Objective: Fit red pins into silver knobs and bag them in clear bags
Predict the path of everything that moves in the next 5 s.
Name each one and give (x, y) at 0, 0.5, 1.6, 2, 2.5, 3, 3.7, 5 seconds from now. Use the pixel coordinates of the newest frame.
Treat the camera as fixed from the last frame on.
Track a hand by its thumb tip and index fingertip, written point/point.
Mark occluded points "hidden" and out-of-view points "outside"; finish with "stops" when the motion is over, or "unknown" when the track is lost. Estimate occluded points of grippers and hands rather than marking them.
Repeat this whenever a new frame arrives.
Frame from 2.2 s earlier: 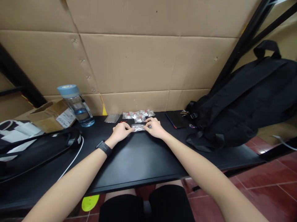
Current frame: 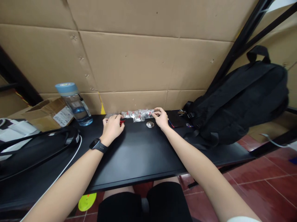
clear bag of silver knobs: (142, 119) (148, 115) hidden hidden hidden hidden hidden hidden
round silver knob: (150, 125) (150, 125) (149, 125) (149, 125) (149, 124) (149, 123) (145, 122) (137, 122)
small red pin: (122, 124) (122, 124) (128, 127) (130, 126) (131, 128) (133, 129) (133, 124) (135, 124)
left hand: (122, 123)/(124, 119) (119, 127)/(120, 125) (125, 129)/(126, 129) (130, 129)/(129, 129) (133, 128)/(132, 130) (133, 128)/(132, 129) (132, 124)/(132, 126) (135, 124)/(135, 125)

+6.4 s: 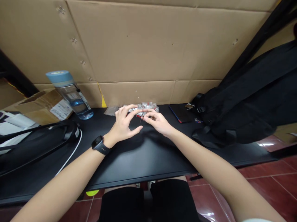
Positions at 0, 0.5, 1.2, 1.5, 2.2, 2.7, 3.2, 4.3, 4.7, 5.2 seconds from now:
round silver knob: (142, 118) (141, 120) (139, 123) (141, 127) stops
round silver knob: hidden hidden hidden hidden (153, 119) (154, 119) (154, 119) (141, 117) stops
small red pin: (141, 117) (141, 119) (142, 122) (141, 125) (141, 127) stops
small red pin: hidden hidden hidden hidden hidden (127, 119) (127, 119) (139, 118) stops
left hand: (140, 126)/(142, 111) (141, 126)/(141, 114) (140, 128)/(140, 119) (141, 130)/(142, 124) (139, 130)/(141, 121) (127, 119)/(129, 119) (128, 119)/(127, 120) (138, 119)/(139, 119) stops
right hand: (143, 118)/(142, 120) (143, 120)/(143, 123) (145, 120)/(145, 122) (144, 123)/(144, 124) (153, 118)/(152, 116) (154, 121)/(151, 115) (154, 121)/(152, 117) (142, 123)/(142, 114) stops

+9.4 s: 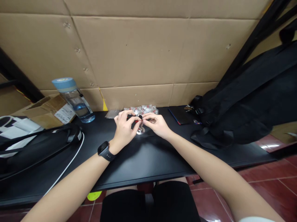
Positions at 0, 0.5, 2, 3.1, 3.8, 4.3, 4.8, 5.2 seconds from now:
round silver knob: (141, 130) (141, 130) (139, 130) (142, 126) (141, 124) (140, 127) (145, 122) (147, 120)
round silver knob: (141, 120) (140, 122) (136, 127) (137, 126) (139, 124) (139, 126) (144, 121) (145, 119)
small red pin: hidden hidden hidden (144, 124) (143, 123) (145, 122) (147, 122) (149, 119)
small red pin: (140, 121) (141, 120) (137, 124) (135, 124) (137, 124) (137, 125) (140, 122) (142, 121)
left hand: (140, 121)/(139, 121) (144, 128)/(140, 116) (138, 125)/(138, 125) (135, 124)/(135, 124) (139, 124)/(138, 124) (139, 125)/(138, 124) (127, 121)/(126, 117) (116, 117)/(116, 113)
right hand: (143, 121)/(142, 122) (143, 121)/(143, 123) (142, 124)/(142, 125) (144, 124)/(143, 124) (140, 122)/(143, 123) (139, 125)/(139, 122) (141, 125)/(141, 117) (143, 123)/(144, 116)

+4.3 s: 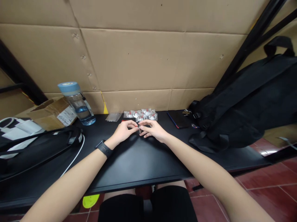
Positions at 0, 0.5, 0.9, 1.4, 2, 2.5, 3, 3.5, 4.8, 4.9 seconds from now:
round silver knob: (140, 129) (145, 125) (146, 123) (152, 121) (153, 121) (152, 122) (151, 126) (152, 130) (144, 133) (143, 133)
round silver knob: (139, 129) (143, 124) (145, 123) (151, 120) (153, 119) (151, 121) (150, 125) (151, 129) (144, 133) (143, 132)
small red pin: (145, 125) (147, 125) (149, 123) (153, 118) (155, 117) (153, 121) (152, 125) hidden hidden hidden
small red pin: (137, 128) (140, 125) (142, 124) (146, 120) (151, 117) (148, 121) (149, 126) (151, 129) hidden hidden
small clear plastic bag: (113, 117) (114, 116) (117, 117) (132, 114) (139, 125) (140, 128) (140, 128) (140, 128) (141, 131) (141, 131)
left hand: (139, 128)/(138, 127) (127, 124)/(126, 120) (117, 120)/(117, 116) (126, 117)/(128, 112) (138, 133)/(139, 134) (140, 141)/(144, 135) (140, 140)/(145, 136) (140, 140)/(144, 137) (138, 143)/(146, 141) (138, 143)/(147, 141)
right hand: (139, 128)/(139, 124) (141, 128)/(141, 120) (143, 126)/(143, 119) (147, 120)/(147, 114) (148, 120)/(148, 114) (148, 125)/(145, 118) (149, 131)/(146, 125) (151, 136)/(148, 131) (147, 136)/(147, 136) (146, 136)/(146, 135)

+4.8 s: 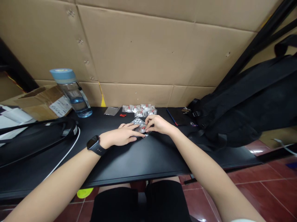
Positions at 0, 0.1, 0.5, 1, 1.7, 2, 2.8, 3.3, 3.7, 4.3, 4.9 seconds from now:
small clear plastic bag: (140, 126) (140, 127) (140, 127) (139, 128) (139, 128) (140, 128) (138, 121) (138, 120) (138, 122) (138, 120) (143, 107)
left hand: (136, 139)/(145, 137) (136, 139)/(145, 137) (135, 138)/(145, 137) (135, 138)/(144, 137) (128, 132)/(137, 131) (132, 132)/(140, 125) (134, 124)/(131, 127) (135, 123)/(133, 122) (133, 123)/(141, 115) (134, 120)/(134, 119) (122, 115)/(124, 116)
right hand: (146, 132)/(145, 132) (145, 132)/(145, 131) (144, 131)/(147, 129) (142, 128)/(145, 129) (141, 128)/(140, 126) (147, 128)/(140, 126) (143, 123)/(146, 126) (143, 122)/(140, 117) (142, 125)/(138, 120) (142, 121)/(143, 121) (147, 107)/(147, 108)

